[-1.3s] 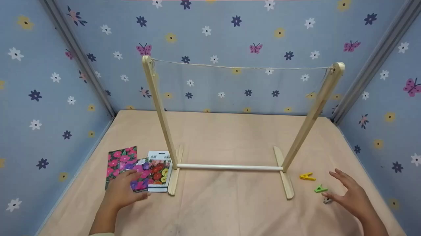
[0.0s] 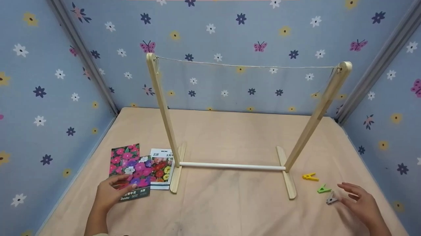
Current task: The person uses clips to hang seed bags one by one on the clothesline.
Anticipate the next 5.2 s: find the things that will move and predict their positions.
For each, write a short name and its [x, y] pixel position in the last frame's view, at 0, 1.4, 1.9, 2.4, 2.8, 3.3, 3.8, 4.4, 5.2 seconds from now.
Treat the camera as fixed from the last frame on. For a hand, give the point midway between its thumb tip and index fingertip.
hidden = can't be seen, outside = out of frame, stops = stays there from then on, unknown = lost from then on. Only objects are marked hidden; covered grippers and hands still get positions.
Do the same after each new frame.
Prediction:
purple and pink petunia seed packet: [136, 178] [137, 178] [137, 177] [140, 177] [140, 176] [140, 175] [135, 175] [131, 168] [137, 161]
gray clip: [332, 199] [330, 202] [328, 202] [326, 201] [326, 199] [326, 194] [328, 188] [328, 183] [327, 175]
left hand: [130, 176] [123, 182] [123, 183] [122, 184] [122, 182] [121, 180] [120, 180] [117, 176] [123, 170]
right hand: [332, 188] [328, 195] [324, 198] [324, 196] [325, 197] [324, 191] [325, 184] [326, 179] [326, 171]

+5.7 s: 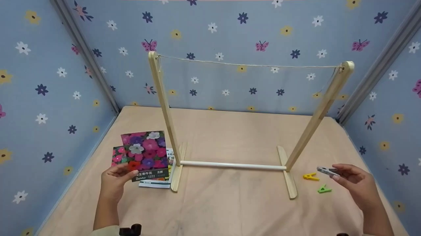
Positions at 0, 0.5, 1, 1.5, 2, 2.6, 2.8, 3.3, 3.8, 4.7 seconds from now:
purple and pink petunia seed packet: [145, 156] [158, 153] [176, 148] [199, 146] [219, 142] [236, 130] [245, 129] [262, 122] [277, 114] [290, 105]
gray clip: [327, 172] [324, 167] [327, 159] [326, 150] [331, 137] [331, 117] [330, 111] [338, 89] [339, 69] [330, 61]
left hand: [132, 165] [142, 161] [160, 156] [180, 151] [198, 147] [214, 136] [221, 134] [236, 127] [250, 120] [261, 112]
right hand: [328, 167] [325, 164] [329, 156] [329, 146] [335, 134] [334, 113] [334, 107] [344, 83] [345, 63] [337, 54]

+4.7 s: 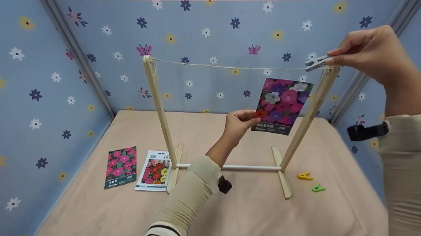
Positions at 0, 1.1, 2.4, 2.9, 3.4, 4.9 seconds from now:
purple and pink petunia seed packet: [282, 106] [286, 99] stops
gray clip: [318, 64] [310, 71] stops
left hand: [255, 113] [259, 109] [254, 114] [245, 116] [240, 122] [198, 150]
right hand: [324, 57] [314, 60] [324, 67] [331, 84] [329, 106] [314, 151]

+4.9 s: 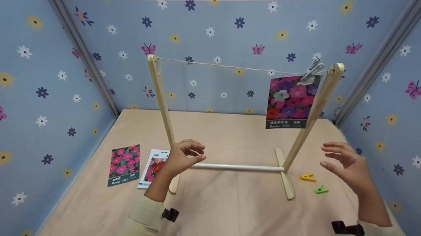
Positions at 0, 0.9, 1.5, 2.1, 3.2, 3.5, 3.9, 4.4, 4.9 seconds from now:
left hand: [201, 150] [167, 155] [147, 157] [136, 162] [138, 171] [139, 171] [140, 173] [142, 175] [143, 175]
right hand: [317, 152] [318, 163] [321, 168] [324, 173] [318, 184] [318, 186] stops

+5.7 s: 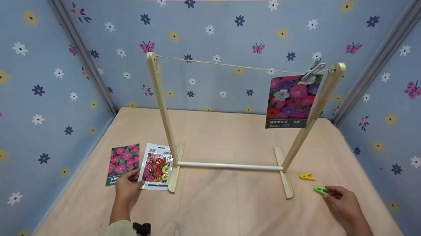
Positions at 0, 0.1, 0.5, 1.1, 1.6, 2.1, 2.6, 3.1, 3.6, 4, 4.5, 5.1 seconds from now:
white seed packet with red and yellow flowers: [156, 167] [156, 166] [155, 166] [148, 167] [141, 169] [151, 168] [164, 164] [178, 161] [190, 158] [197, 155] [201, 151] [210, 142]
green clip: [321, 191] [322, 191] [322, 190] [320, 187] [321, 184] [319, 178] [314, 175] [310, 174] [307, 168] [305, 165] [303, 161] [302, 152]
left hand: [138, 173] [137, 173] [136, 173] [132, 175] [127, 178] [136, 175] [148, 173] [160, 168] [170, 164] [176, 160] [181, 156] [187, 147]
right hand: [319, 189] [320, 189] [319, 188] [316, 183] [318, 179] [316, 175] [312, 172] [308, 170] [306, 166] [304, 162] [303, 159] [302, 151]

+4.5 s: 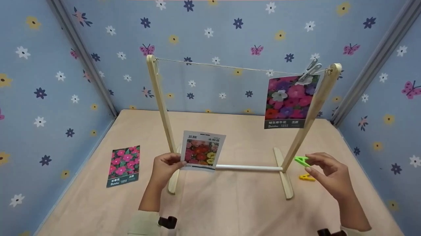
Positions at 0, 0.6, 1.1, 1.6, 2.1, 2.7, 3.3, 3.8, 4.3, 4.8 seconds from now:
white seed packet with red and yellow flowers: [201, 151] [209, 143] [215, 133] [218, 120] [224, 113] [229, 105] [233, 104] [234, 103] [236, 100] [238, 100]
green clip: [302, 161] [300, 151] [296, 139] [294, 125] [287, 106] [278, 80] [259, 68] [254, 68] [253, 71] [253, 74]
left hand: [181, 157] [187, 148] [191, 139] [196, 128] [201, 121] [206, 114] [210, 112] [211, 111] [212, 110] [214, 110]
right hand: [302, 159] [300, 151] [297, 137] [295, 123] [290, 104] [281, 77] [263, 66] [256, 63] [254, 67] [253, 70]

